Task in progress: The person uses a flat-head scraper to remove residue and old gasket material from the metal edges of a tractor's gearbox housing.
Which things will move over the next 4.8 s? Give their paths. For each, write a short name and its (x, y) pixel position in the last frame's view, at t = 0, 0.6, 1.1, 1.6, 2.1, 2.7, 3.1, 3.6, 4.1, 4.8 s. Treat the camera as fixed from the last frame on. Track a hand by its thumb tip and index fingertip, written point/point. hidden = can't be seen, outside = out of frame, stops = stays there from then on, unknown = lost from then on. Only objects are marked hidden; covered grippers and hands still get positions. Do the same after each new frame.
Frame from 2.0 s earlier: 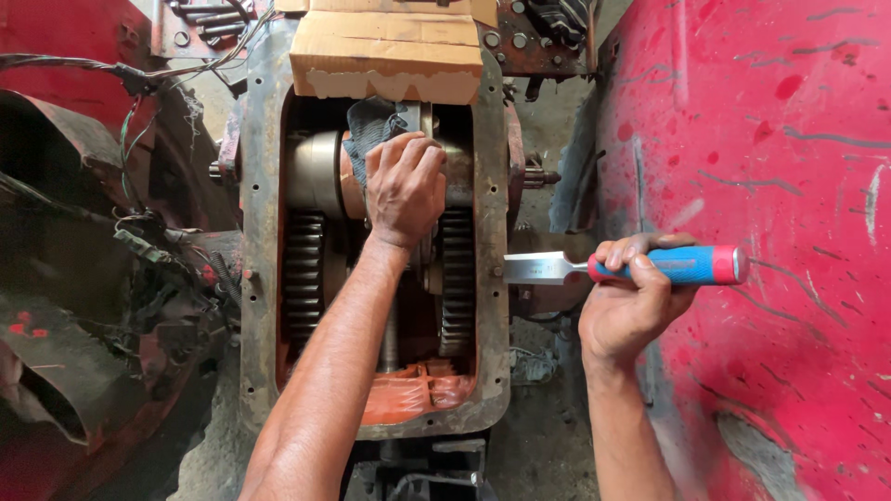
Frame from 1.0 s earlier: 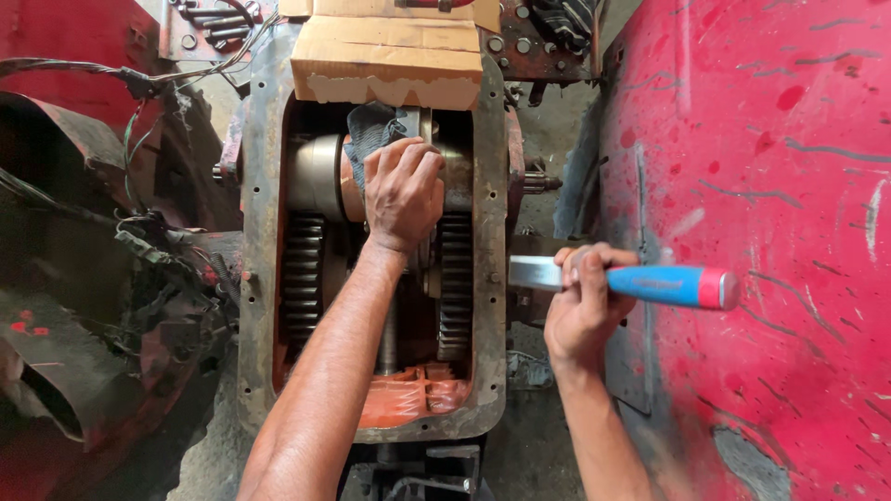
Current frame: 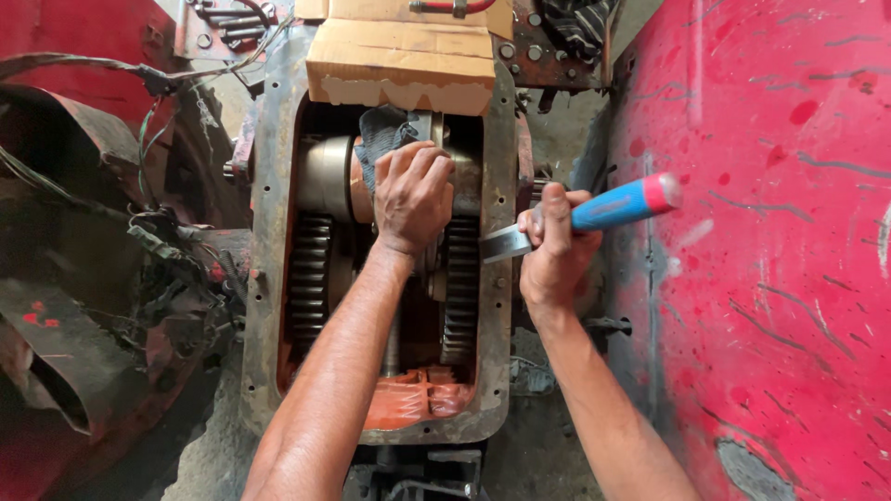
flat scraper with blue and red handle: (579, 218) (621, 231) (615, 192) (520, 328) (485, 326) (499, 313) (514, 305) (519, 308) (511, 321) (529, 308)
right hand: (556, 192)/(560, 215) (596, 191)/(594, 216) (584, 175)/(589, 178) (475, 295)/(493, 309) (452, 288)/(472, 305) (466, 273)/(484, 295) (475, 285)/(493, 308) (481, 284)/(499, 305) (480, 287)/(498, 308) (490, 284)/(504, 307)

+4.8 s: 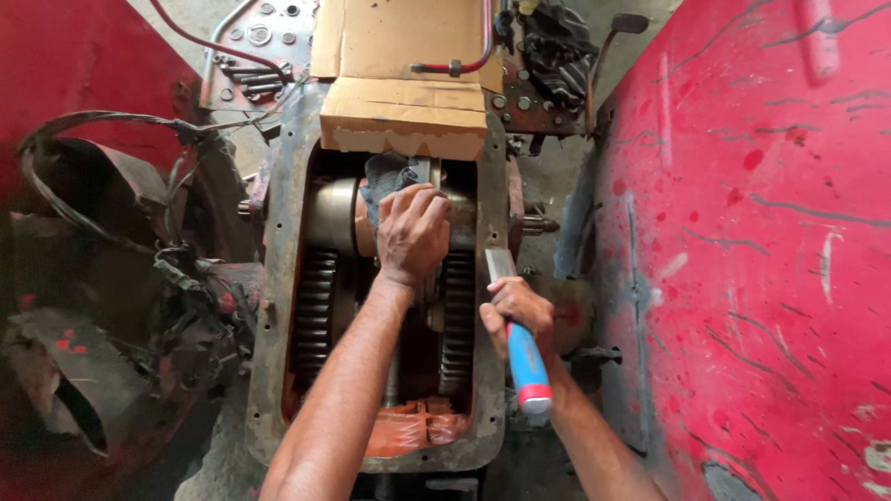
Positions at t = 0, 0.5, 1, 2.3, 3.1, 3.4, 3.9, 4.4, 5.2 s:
flat scraper with blue and red handle: (518, 334) (505, 342) (503, 356) (517, 118) (509, 107) (504, 108) (504, 116) (508, 132) (508, 135)
right hand: (481, 312)/(495, 333) (473, 311)/(492, 333) (474, 315)/(491, 336) (491, 95)/(505, 116) (508, 94)/(505, 96) (479, 80)/(495, 82) (488, 90)/(497, 99) (490, 97)/(507, 100) (492, 103)/(508, 112)

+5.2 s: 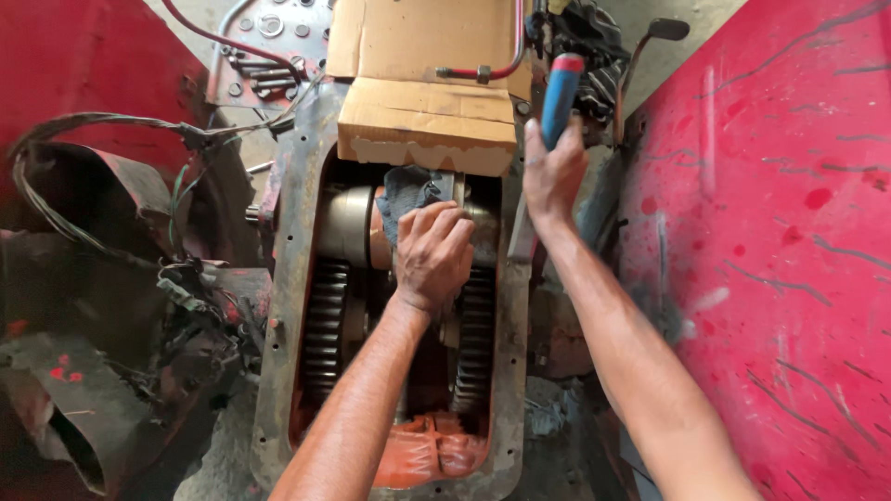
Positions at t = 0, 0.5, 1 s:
flat scraper with blue and red handle: (546, 156) (540, 172) (527, 155)
right hand: (533, 121)/(548, 132) (523, 128)/(538, 132) (509, 128)/(524, 135)

